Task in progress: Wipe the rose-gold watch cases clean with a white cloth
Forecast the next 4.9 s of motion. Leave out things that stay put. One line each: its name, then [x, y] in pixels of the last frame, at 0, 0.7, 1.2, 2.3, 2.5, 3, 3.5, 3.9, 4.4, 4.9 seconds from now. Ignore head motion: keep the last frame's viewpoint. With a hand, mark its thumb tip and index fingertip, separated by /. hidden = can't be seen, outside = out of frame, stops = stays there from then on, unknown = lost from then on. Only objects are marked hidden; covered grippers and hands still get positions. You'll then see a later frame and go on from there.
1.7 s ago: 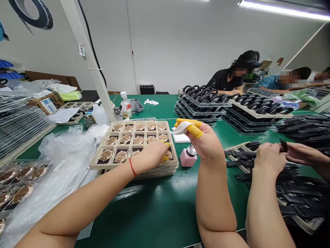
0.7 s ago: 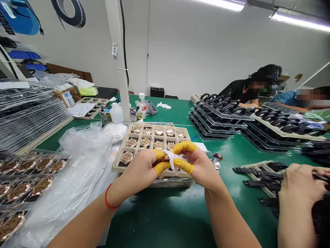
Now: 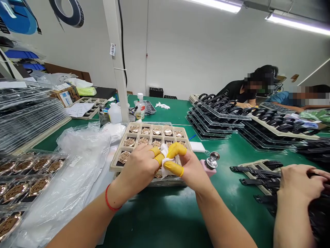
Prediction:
rose-gold watch case: [162, 157] [163, 154] [166, 154] [159, 157] [161, 162] hidden hidden hidden [157, 168] [164, 158]
white cloth: [166, 158] [168, 149] [181, 148] [166, 153] [164, 153] [162, 164] [158, 169] [165, 180] [164, 173] [171, 160]
left hand: [158, 156]/[154, 168] [166, 156]/[166, 159] [168, 158]/[172, 150] [164, 161]/[167, 163] [163, 164]/[161, 169] [154, 156]/[150, 164] [155, 164]/[148, 170] [159, 171]/[155, 176] [164, 169]/[160, 171] [160, 161]/[158, 166]
right hand: [163, 163]/[168, 159] [170, 157]/[167, 151] [184, 147]/[175, 143] [170, 157]/[168, 153] [171, 154]/[167, 161] [159, 158]/[161, 159] [156, 171]/[163, 169] [164, 190]/[163, 181] [167, 172]/[160, 164] [171, 160]/[164, 165]

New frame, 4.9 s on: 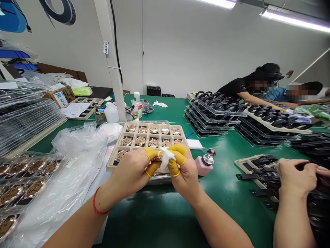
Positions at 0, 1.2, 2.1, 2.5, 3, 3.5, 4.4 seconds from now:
rose-gold watch case: [159, 157] [161, 157] [163, 156] [158, 157] [162, 170] [152, 146] [153, 148]
white cloth: [166, 158] [168, 150] [174, 142] [180, 150] [177, 157] [172, 153] [169, 155]
left hand: [155, 160]/[154, 165] [160, 163]/[161, 166] [163, 160]/[164, 156] [164, 161]/[163, 161] [164, 171]/[163, 175] [157, 148]/[157, 145] [154, 151]/[155, 155]
right hand: [166, 159]/[159, 163] [163, 151]/[159, 146] [170, 144]/[167, 139] [163, 154]/[164, 154] [163, 168]/[159, 163] [168, 150]/[165, 150] [167, 150]/[165, 151]

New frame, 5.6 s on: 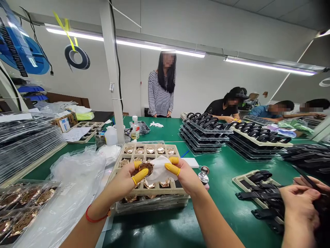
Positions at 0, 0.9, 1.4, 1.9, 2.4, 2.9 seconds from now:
rose-gold watch case: [146, 169] [147, 170] [152, 176] [156, 191] outside outside
white cloth: [160, 169] [162, 172] [162, 173] [161, 186] outside outside
left hand: [149, 170]/[151, 171] [150, 171]/[150, 174] [158, 182]/[162, 178] [157, 201]/[156, 197] outside outside
right hand: [164, 166]/[162, 167] [166, 163]/[164, 166] [159, 180]/[157, 169] [153, 191]/[152, 184] outside outside

